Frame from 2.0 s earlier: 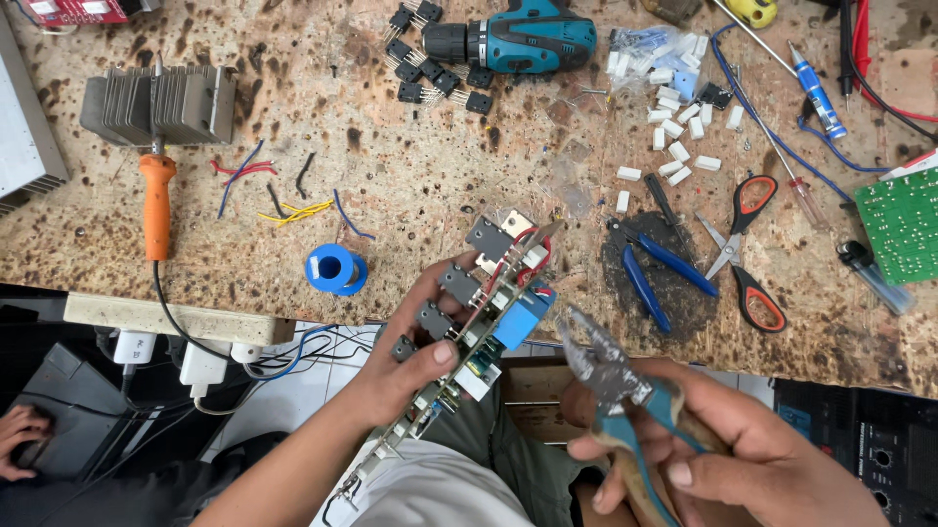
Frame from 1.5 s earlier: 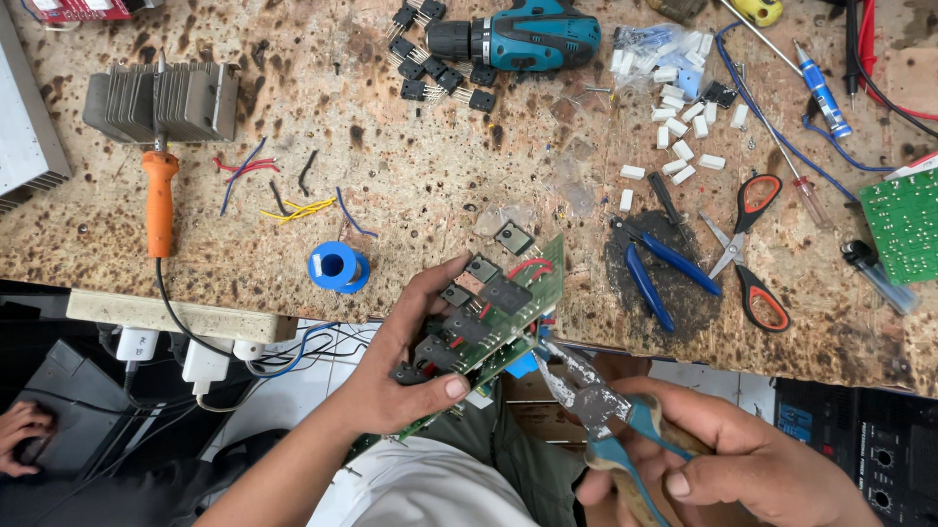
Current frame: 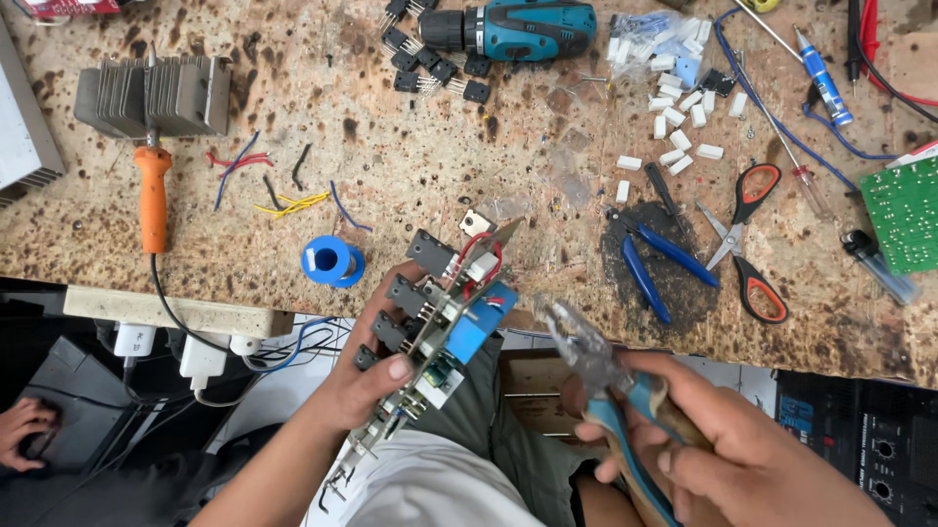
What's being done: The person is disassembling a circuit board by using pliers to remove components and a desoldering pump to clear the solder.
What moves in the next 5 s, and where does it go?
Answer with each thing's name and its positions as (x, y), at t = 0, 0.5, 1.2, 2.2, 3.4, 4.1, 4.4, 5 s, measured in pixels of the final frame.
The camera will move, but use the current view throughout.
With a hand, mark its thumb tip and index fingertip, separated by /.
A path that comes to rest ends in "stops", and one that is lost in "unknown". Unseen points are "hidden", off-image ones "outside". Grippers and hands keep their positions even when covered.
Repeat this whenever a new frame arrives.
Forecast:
long green circuit board with blue relays: (403, 392) (412, 402) (429, 388) (446, 386) (466, 403) (482, 404) (476, 401) (519, 332)
pliers with teal and brown handles: (621, 398) (608, 404) (600, 381) (624, 371) (769, 265) stops
left hand: (402, 362)/(427, 269) (404, 398)/(460, 275) (417, 415)/(441, 283) (443, 412)/(453, 279) (466, 306)/(555, 339) (488, 322)/(557, 367) (498, 310)/(576, 366) (515, 371)/(590, 302)
right hand: (655, 443)/(594, 368) (641, 457)/(594, 368) (641, 424)/(579, 342) (662, 412)/(606, 328) (612, 318)/(622, 298) (632, 329)/(630, 328) (703, 292)/(691, 230) (781, 262)/(748, 263)

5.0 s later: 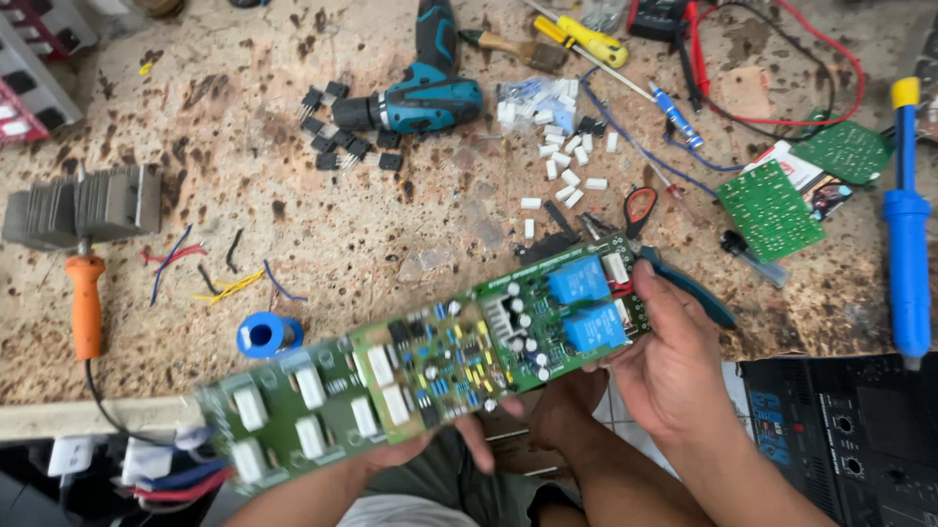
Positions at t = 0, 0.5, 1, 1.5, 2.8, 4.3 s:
long green circuit board with blue relays: (432, 369) (358, 311) (365, 142) (404, 162) (444, 221) (408, 212)
pliers with teal and brown handles: (660, 268) (660, 268) (632, 266) (694, 287) (511, 403) (519, 420)
left hand: (419, 404)/(496, 331) (472, 380)/(512, 350) (372, 214)/(415, 212) (396, 227)/(420, 222) (423, 288)/(443, 259) (408, 285)/(408, 266)
right hand: (641, 271)/(619, 275) (601, 293)/(558, 293) (630, 316)/(646, 262) (651, 323)/(656, 304) (527, 431)/(480, 366) (543, 455)/(507, 395)

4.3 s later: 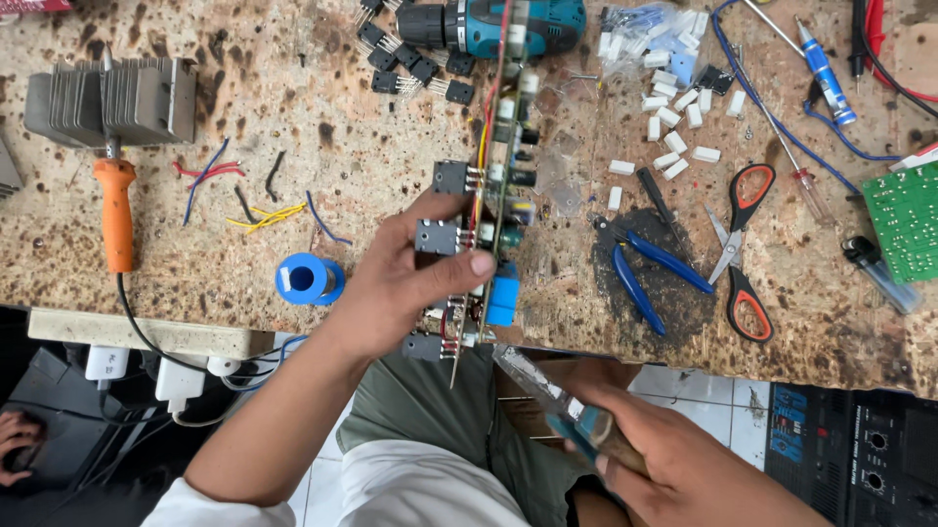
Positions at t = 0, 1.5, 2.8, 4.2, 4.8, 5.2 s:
long green circuit board with blue relays: (501, 168) (469, 168) (501, 174) (493, 170) (495, 166) (484, 166)
pliers with teal and brown handles: (579, 417) (714, 273) (730, 284) stops
left hand: (490, 261)/(490, 235) (466, 263)/(493, 222) (503, 256)/(512, 212) (488, 237)/(491, 218) (500, 246)/(497, 207) (489, 245)/(490, 203)
right hand: (599, 458)/(564, 384) (701, 311)/(721, 242) (503, 343)/(499, 326) (521, 350)/(503, 344) (515, 369)/(494, 343) (506, 365)/(488, 327)

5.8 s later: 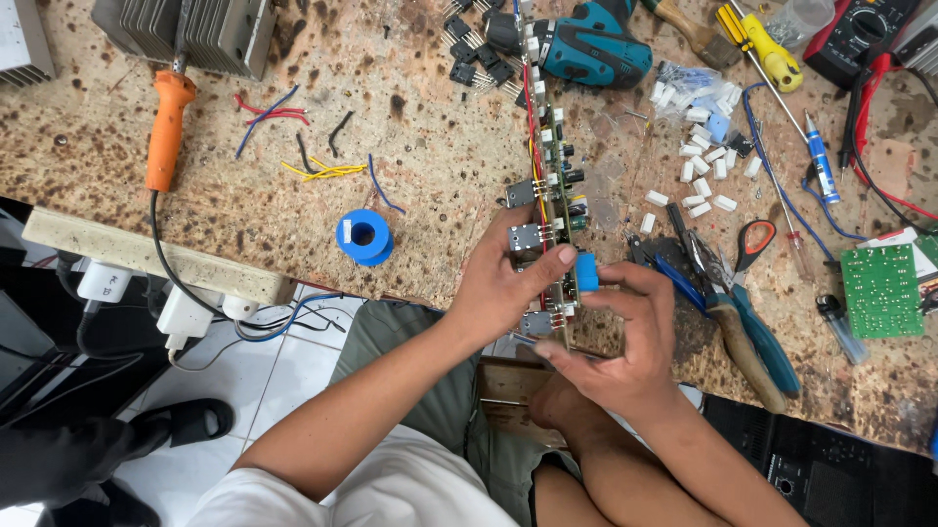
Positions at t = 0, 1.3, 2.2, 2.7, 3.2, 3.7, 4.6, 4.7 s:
long green circuit board with blue relays: (553, 173) (603, 195) (584, 197) (614, 181) (578, 170) (564, 169) stops
left hand: (572, 259)/(551, 219) (572, 261)/(575, 202) (576, 261)/(563, 262) (615, 265)/(535, 178) (580, 249)/(549, 173) (573, 236)/(547, 158) (568, 245)/(549, 190) (577, 239)/(558, 185)
right hand: (539, 343)/(589, 291) (616, 347)/(685, 296) (613, 358)/(657, 303) (598, 375)/(660, 273) (589, 323)/(605, 254) (587, 323)/(597, 257) stops

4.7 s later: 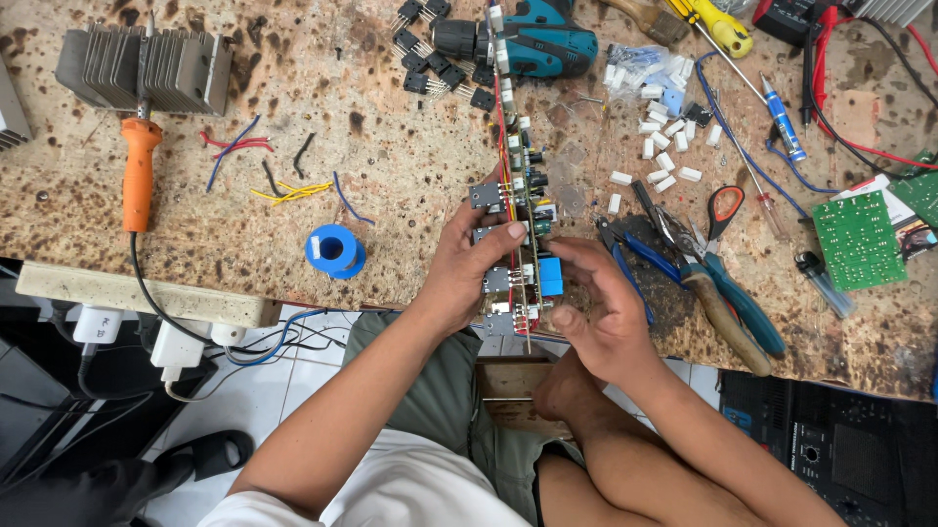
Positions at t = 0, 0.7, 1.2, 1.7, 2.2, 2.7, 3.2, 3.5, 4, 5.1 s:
long green circuit board with blue relays: (517, 165) (515, 164) (517, 164) (517, 163) (511, 165) (501, 159) (495, 157) stops
left hand: (532, 227)/(514, 178) (524, 224)/(514, 197) (525, 226)/(514, 203) (526, 224)/(516, 202) (514, 223)/(519, 211) (492, 212)/(524, 202) (491, 213)/(516, 179) (506, 204)/(520, 169) (492, 213)/(497, 181) (492, 208)/(494, 173)
right hand: (552, 309)/(554, 248) (553, 299)/(574, 286) (555, 302)/(559, 292) (558, 294)/(552, 290) (721, 170)/(727, 162) (641, 216)/(641, 205) (553, 284)/(555, 294) (548, 289)/(549, 289) (553, 280)/(555, 292) (553, 291)/(547, 292)

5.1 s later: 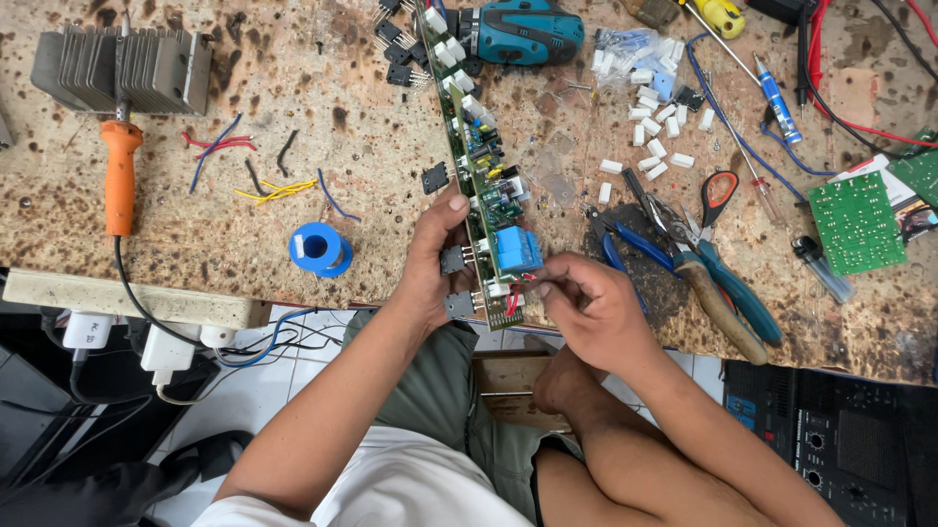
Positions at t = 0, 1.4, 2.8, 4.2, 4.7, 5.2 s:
long green circuit board with blue relays: (472, 149) (473, 153) (474, 156) (469, 151) (484, 159) (511, 182)
pliers with teal and brown handles: (705, 268) (705, 268) (705, 268) (693, 248) (739, 254) hidden
blue-handled flush cutters: (632, 250) (632, 250) (632, 250) (632, 250) (608, 245) (699, 257)
left hand: (472, 201)/(477, 166) (477, 206)/(485, 173) (481, 216)/(497, 189) (470, 222)/(505, 199) (492, 236)/(486, 206) (473, 292)/(474, 296)
right hand: (540, 284)/(534, 285) (537, 281)/(536, 289) (539, 289)/(536, 283) (680, 245)/(655, 204) (601, 245)/(610, 211) (691, 271)/(692, 182)

